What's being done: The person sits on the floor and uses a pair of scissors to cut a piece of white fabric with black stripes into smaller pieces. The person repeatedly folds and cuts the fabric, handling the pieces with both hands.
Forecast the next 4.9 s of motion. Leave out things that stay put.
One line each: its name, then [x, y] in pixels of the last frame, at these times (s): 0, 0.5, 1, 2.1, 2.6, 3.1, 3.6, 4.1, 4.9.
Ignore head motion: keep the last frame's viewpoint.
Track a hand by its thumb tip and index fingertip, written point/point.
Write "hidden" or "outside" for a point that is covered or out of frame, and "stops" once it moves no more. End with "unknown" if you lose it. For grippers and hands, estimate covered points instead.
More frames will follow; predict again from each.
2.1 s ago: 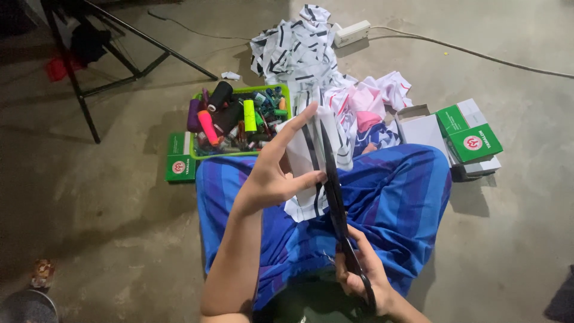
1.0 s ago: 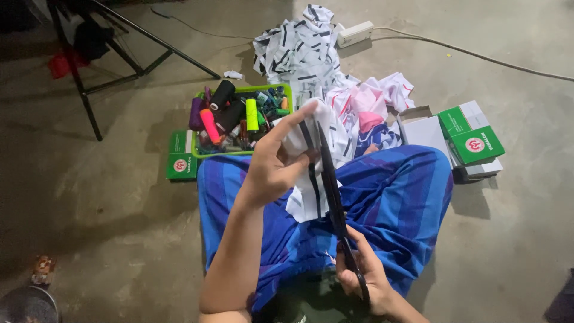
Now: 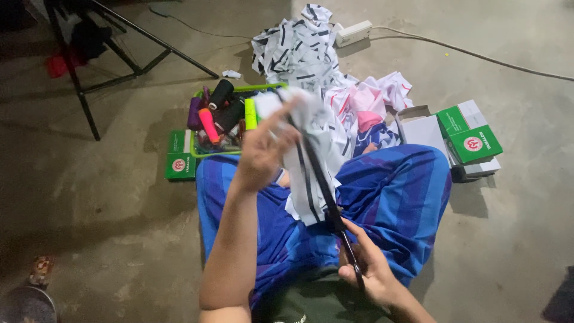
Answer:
large black tailor's scissors: [332, 208] [352, 200] [373, 240] stops
white fabric piece with black stripes: [309, 157] [256, 130] [281, 162] [310, 179] [315, 184] [311, 187] [316, 192] [312, 193] [314, 187]
left hand: [296, 135]/[296, 101] [261, 129]/[236, 110] [316, 185]/[318, 187] [326, 197]/[322, 211] [326, 200]/[329, 200] [328, 192]/[329, 194] [326, 199]/[329, 201] [325, 205]/[330, 208] [346, 263]/[356, 196]
right hand: [340, 271]/[340, 221] [364, 237]/[364, 201] [360, 236]/[360, 197] [302, 233]/[322, 182] [345, 207]/[342, 177] [349, 207]/[337, 195] [368, 209]/[359, 201] [356, 216]/[351, 182] [314, 237]/[312, 206]

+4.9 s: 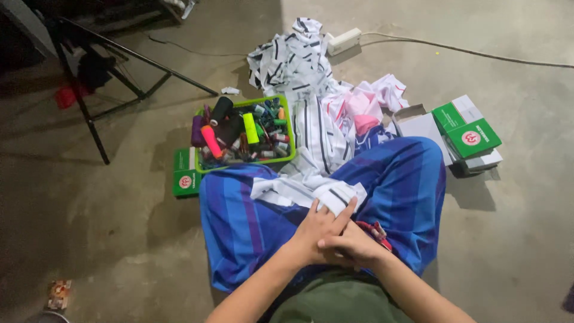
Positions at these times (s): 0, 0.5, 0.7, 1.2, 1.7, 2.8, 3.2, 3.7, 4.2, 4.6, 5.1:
large black tailor's scissors: [375, 233] [375, 233] [375, 233] [375, 233] [375, 233] [375, 233] [375, 233] [375, 233] [375, 233] [335, 210] [353, 214]
white fabric piece with black stripes: [314, 193] [311, 193] [307, 192] [314, 199] [314, 199] [313, 201] [304, 194] [307, 194] [306, 195] [303, 169] [279, 156]
left hand: [352, 265]/[355, 198] [331, 246]/[325, 197] [313, 213]/[306, 192] [336, 237]/[330, 241] [336, 240]/[332, 240] [348, 251]/[350, 242] [331, 219]/[332, 202] [352, 259]/[338, 193] [345, 250]/[339, 196] [306, 181]/[291, 145] [264, 133]/[239, 115]
right hand: [318, 242]/[315, 212] [326, 244]/[339, 251] [382, 211]/[380, 193] [378, 203]/[366, 178] [381, 214]/[366, 182] [384, 136]/[381, 124] [340, 183]/[330, 175] [334, 229]/[329, 206] [316, 235]/[321, 235] [332, 221]/[338, 200] [355, 225]/[357, 214]

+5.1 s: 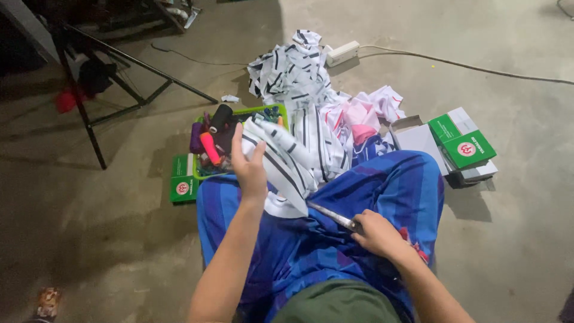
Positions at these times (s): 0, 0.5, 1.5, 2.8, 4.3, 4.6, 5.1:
large black tailor's scissors: [353, 225] [382, 249] [377, 256] [377, 256] [362, 224] [335, 233] [319, 212]
white fabric piece with black stripes: [280, 166] [306, 186] [351, 206] [354, 204] [348, 165] [354, 160] [354, 160]
left hand: [265, 144]/[240, 125] [319, 193]/[320, 171] [288, 198]/[298, 182] [294, 190]/[305, 195] [285, 187]/[296, 178] [315, 168]/[324, 165] [324, 165]/[325, 169]
right hand: [355, 237]/[356, 225] [342, 245]/[339, 226] [381, 228]/[383, 226] [392, 194]/[382, 189] [340, 196]/[354, 200] [349, 172]/[346, 189] [324, 196]/[321, 183]

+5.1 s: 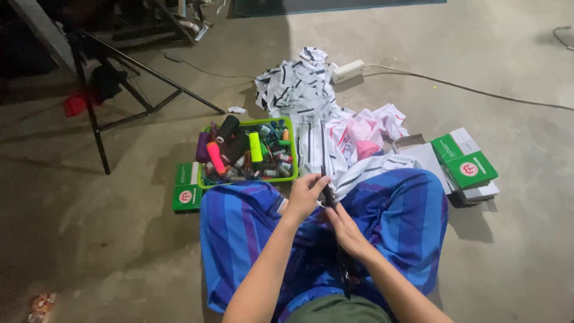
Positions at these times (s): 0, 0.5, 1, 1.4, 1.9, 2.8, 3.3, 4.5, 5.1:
large black tailor's scissors: [335, 220] [330, 235] [336, 235] [349, 235] [365, 220] [372, 183] [374, 204] [390, 241] [389, 215]
white fabric piece with black stripes: [359, 172] [359, 173] [359, 173] [359, 173] [332, 188] [329, 208] [331, 233] [342, 266] [343, 247]
left hand: [328, 176]/[329, 180] [314, 180]/[318, 185] [320, 176]/[321, 184] [323, 175]/[330, 167] [298, 213]/[313, 205] [325, 232]/[330, 191] [318, 242]/[331, 217] [328, 266]/[354, 244] [336, 253]/[353, 237]
right hand: [327, 207]/[325, 194] [347, 272]/[337, 245] [334, 274]/[326, 247] [338, 276]/[331, 245] [349, 268]/[342, 238] [346, 212]/[365, 195] [354, 234]/[360, 215] [356, 295]/[347, 273] [362, 277]/[354, 257]

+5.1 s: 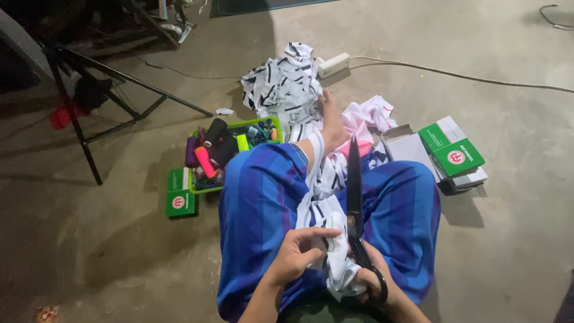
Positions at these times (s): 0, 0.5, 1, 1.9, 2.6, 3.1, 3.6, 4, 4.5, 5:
large black tailor's scissors: [353, 221] [378, 209] [385, 210] hidden hidden [421, 197] [375, 213] [346, 189] [357, 185] [322, 197]
white fabric piece with black stripes: [332, 242] [346, 241] [346, 244] [384, 257] [355, 283] [379, 261] [325, 267] [319, 248] [336, 249] [299, 250]
left hand: [323, 250]/[339, 234] [329, 244]/[343, 224] [331, 255]/[344, 237] [320, 167]/[305, 175] [376, 219]/[373, 209] [345, 259]/[350, 264] [289, 253]/[305, 234] [305, 234]/[307, 220] [333, 229]/[331, 231] [309, 215]/[310, 230]
right hand: [350, 271]/[343, 252] [364, 255]/[365, 238] [371, 254]/[374, 239] unknown

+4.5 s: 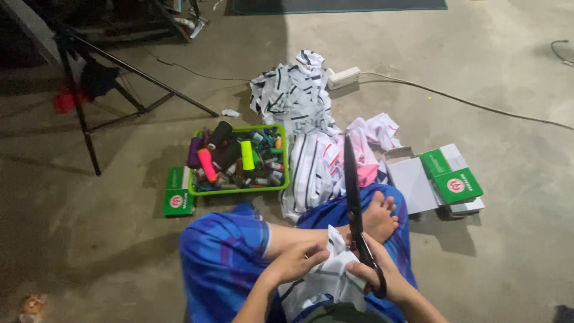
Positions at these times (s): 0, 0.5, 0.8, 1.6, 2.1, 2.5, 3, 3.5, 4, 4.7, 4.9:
large black tailor's scissors: [355, 216] [320, 223] [328, 235] [409, 142] [357, 219] [358, 224] [344, 223] [363, 211] [365, 199] [380, 185] [395, 186]
white fabric piece with black stripes: [327, 276] [291, 271] [302, 271] [322, 189] [333, 248] [327, 241] [312, 236] [309, 251] [330, 260] [329, 245] [330, 243]
left hand: [327, 255]/[324, 256] [305, 236]/[304, 251] [306, 252]/[310, 237] [286, 164]/[277, 153] [321, 227]/[318, 227] [302, 216]/[301, 216] [300, 220]/[301, 219] [293, 229]/[289, 231] [324, 251]/[306, 199] [314, 235]/[326, 216] [313, 232]/[318, 229]
right hand: [346, 265]/[344, 245] [305, 270]/[308, 249] [316, 280]/[320, 262] [372, 186]/[385, 166] [344, 252]/[348, 236] [346, 257]/[353, 243] [327, 257]/[336, 229] [349, 238]/[356, 221] [349, 232]/[353, 221] [353, 218]/[362, 207] [360, 218]/[370, 205]

